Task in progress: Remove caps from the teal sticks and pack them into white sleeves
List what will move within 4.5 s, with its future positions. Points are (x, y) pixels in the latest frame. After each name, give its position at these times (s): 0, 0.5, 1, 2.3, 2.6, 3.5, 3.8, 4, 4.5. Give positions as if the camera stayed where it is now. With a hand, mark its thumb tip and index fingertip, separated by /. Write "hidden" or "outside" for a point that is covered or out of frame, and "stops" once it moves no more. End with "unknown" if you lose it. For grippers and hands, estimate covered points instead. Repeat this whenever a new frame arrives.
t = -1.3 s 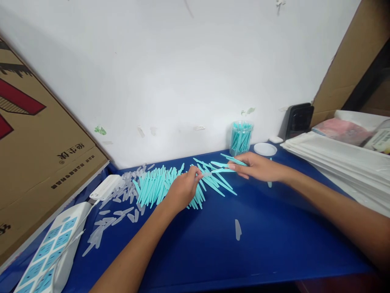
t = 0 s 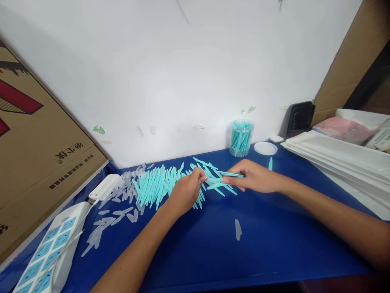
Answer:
small bunch of teal sticks: (230, 175) (231, 161) (231, 162) (231, 170) (231, 162) (232, 157) (232, 159) (234, 159) (233, 162)
left hand: (205, 179)/(204, 182) (202, 172)/(198, 179) (208, 175)/(208, 187) (213, 180)/(209, 191) (197, 174)/(200, 173) (203, 168)/(206, 167) (205, 177)/(206, 168) (211, 178)/(211, 174) (200, 177)/(202, 176)
right hand: (224, 183)/(242, 191) (227, 165)/(242, 174) (227, 168)/(242, 179) (224, 179)/(229, 180) (226, 165)/(234, 171) (230, 160)/(238, 167) (231, 162)/(240, 169) (232, 162)/(239, 167) (231, 165)/(238, 169)

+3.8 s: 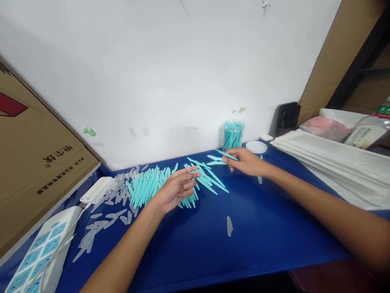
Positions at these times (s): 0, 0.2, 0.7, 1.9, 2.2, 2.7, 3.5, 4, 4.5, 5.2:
small bunch of teal sticks: (224, 158) (226, 158) (225, 161) (223, 161) (223, 160) (222, 161) (220, 161) (220, 168) (219, 171) (218, 164)
translucent plastic cap: (229, 226) (229, 226) (229, 226) (229, 226) (229, 226) (235, 228) (233, 214) (197, 172) (196, 172) (200, 169)
left hand: (197, 176)/(199, 168) (203, 177)/(204, 174) (192, 177)/(195, 176) (200, 172)/(201, 184) (249, 241)/(232, 217) (234, 230)/(235, 223) (231, 211)/(228, 212) (195, 170)/(195, 173) (198, 172)/(200, 170) (199, 170)/(198, 168)
right hand: (223, 161)/(231, 167) (224, 161)/(231, 166) (224, 164)/(231, 168) (219, 163)/(219, 172) (220, 161)/(220, 170) (222, 165)/(227, 168) (221, 167)/(225, 168) (220, 174)/(227, 182) (218, 172)/(225, 185) (218, 167)/(227, 173)

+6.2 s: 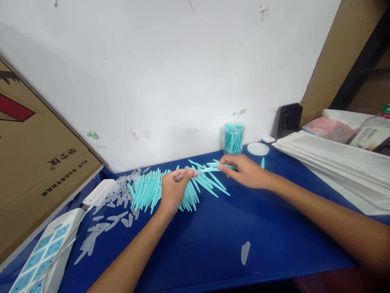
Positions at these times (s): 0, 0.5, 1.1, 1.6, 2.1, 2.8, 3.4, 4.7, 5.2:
small bunch of teal sticks: (220, 166) (220, 165) (220, 166) (220, 166) (221, 161) (222, 164) (220, 173) (240, 126) (234, 131)
translucent plastic cap: (245, 252) (245, 252) (245, 252) (245, 252) (246, 244) (197, 177) (199, 175) hidden hidden
left hand: (195, 169)/(195, 173) (195, 169)/(195, 173) (198, 171)/(198, 173) (200, 172)/(198, 188) (256, 258)/(242, 240) (199, 176)/(201, 180) (199, 174)/(200, 175) (191, 169)/(197, 179) (195, 172)/(200, 182)
right hand: (219, 168)/(224, 173) (220, 167)/(223, 170) (219, 168)/(222, 172) (218, 166)/(223, 172) (223, 160)/(227, 165) (222, 166)/(225, 170) (219, 177)/(222, 183) (246, 127)/(245, 134) (234, 130)/(236, 126)

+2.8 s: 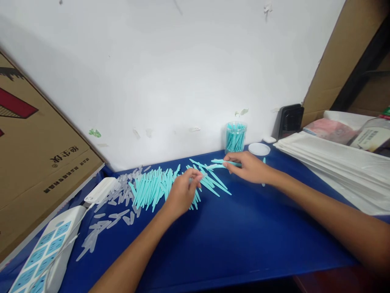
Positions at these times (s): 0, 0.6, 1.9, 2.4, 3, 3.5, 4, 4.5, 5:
small bunch of teal sticks: (224, 164) (222, 172) (242, 126) (236, 131) hidden hidden hidden hidden hidden
left hand: (201, 175)/(203, 179) (201, 173)/(202, 174) (193, 168)/(199, 178) (197, 171)/(201, 181) stops
right hand: (224, 165)/(226, 170) (221, 176)/(224, 182) (249, 126)/(247, 134) (235, 130)/(237, 126) (223, 118)/(228, 121) (233, 122)/(235, 122) (236, 129)/(234, 130) (242, 127)/(241, 127) (240, 119)/(241, 120)

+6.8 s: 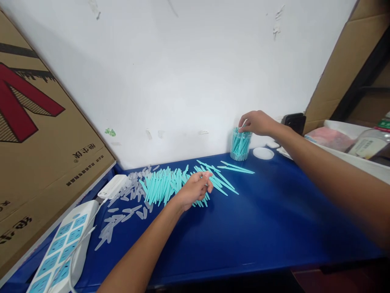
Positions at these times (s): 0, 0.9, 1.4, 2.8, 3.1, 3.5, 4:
pair of capped teal sticks: (236, 168) (236, 168) (230, 167) (241, 136) hidden hidden hidden
right hand: (239, 131)/(242, 129) (241, 128)/(239, 131) (232, 171)/(235, 167) (242, 132)/(242, 131) unknown

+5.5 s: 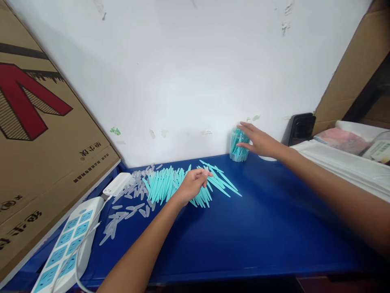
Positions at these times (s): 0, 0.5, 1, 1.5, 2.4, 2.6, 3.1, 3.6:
round white lid: (268, 158) hidden hidden hidden (263, 152) (265, 144) (238, 130) (240, 131)
left hand: (210, 172)/(213, 177) (210, 171)/(213, 177) (209, 172)/(213, 177) (210, 172)/(213, 176) (205, 171)/(203, 179) stops
right hand: (237, 144)/(237, 127) (240, 144)/(243, 129) (237, 142)/(239, 127) (237, 145)/(238, 127) (254, 157)/(263, 151) (255, 145)/(262, 142) (233, 134)/(241, 128) (237, 134)/(237, 129)

